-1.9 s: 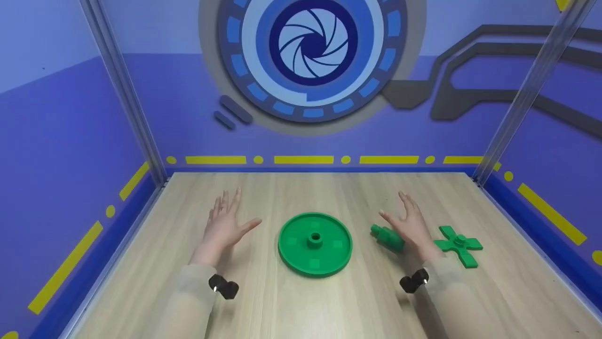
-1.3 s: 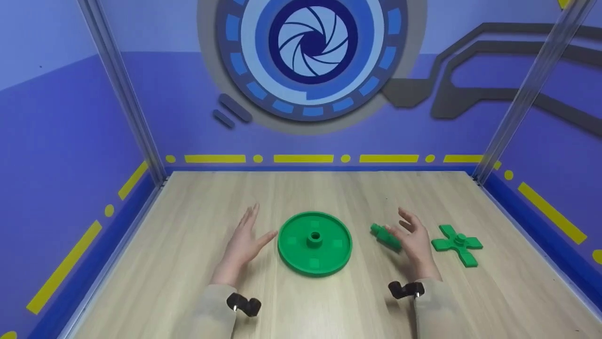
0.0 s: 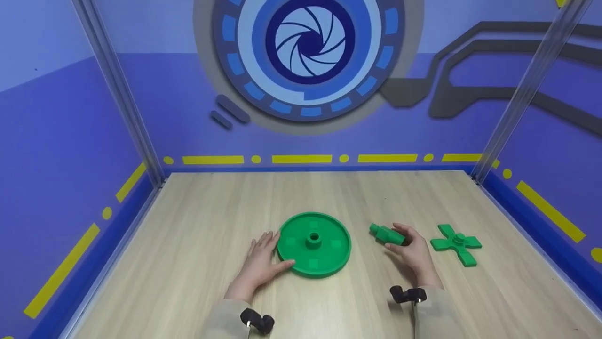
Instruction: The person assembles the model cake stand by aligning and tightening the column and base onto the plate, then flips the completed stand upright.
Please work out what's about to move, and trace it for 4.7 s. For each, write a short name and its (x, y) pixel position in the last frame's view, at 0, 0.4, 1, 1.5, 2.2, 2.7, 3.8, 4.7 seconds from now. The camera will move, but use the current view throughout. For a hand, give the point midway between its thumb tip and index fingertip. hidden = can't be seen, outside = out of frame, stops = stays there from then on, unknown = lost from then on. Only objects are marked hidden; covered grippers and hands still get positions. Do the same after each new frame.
green plastic column: (388, 235) (388, 235) (388, 234) (383, 229) (367, 226) (346, 228) (316, 224) (317, 226)
right hand: (392, 237) (394, 240) (394, 238) (389, 231) (373, 226) (351, 221) (320, 219) (320, 222)

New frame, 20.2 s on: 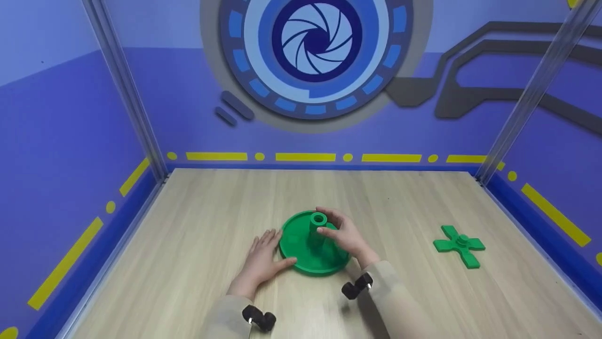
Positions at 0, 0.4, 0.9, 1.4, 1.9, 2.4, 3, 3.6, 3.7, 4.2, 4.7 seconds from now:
right hand: (320, 221) (320, 222) (320, 224) (321, 224) (321, 224) (320, 224) (346, 219) (409, 210) (421, 211) (478, 229) (485, 250)

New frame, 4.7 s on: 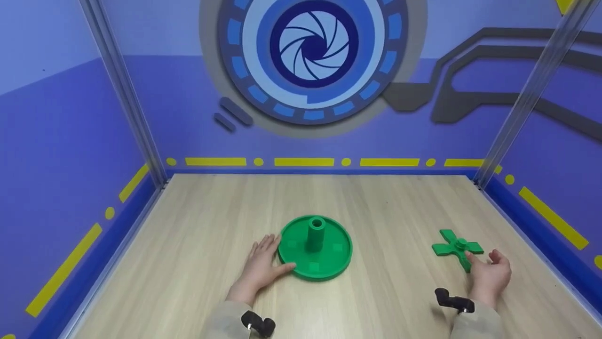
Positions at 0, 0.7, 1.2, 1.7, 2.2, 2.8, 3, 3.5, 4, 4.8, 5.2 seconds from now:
green cross-shaped base: (458, 249) (458, 248) (440, 233) (407, 220) (376, 210) (354, 212) (345, 208) (324, 210) (319, 216) stops
right hand: (484, 254) (466, 260) (451, 245) (420, 230) (394, 221) (376, 214) (366, 212) (344, 210) (338, 215) (337, 220) (336, 222)

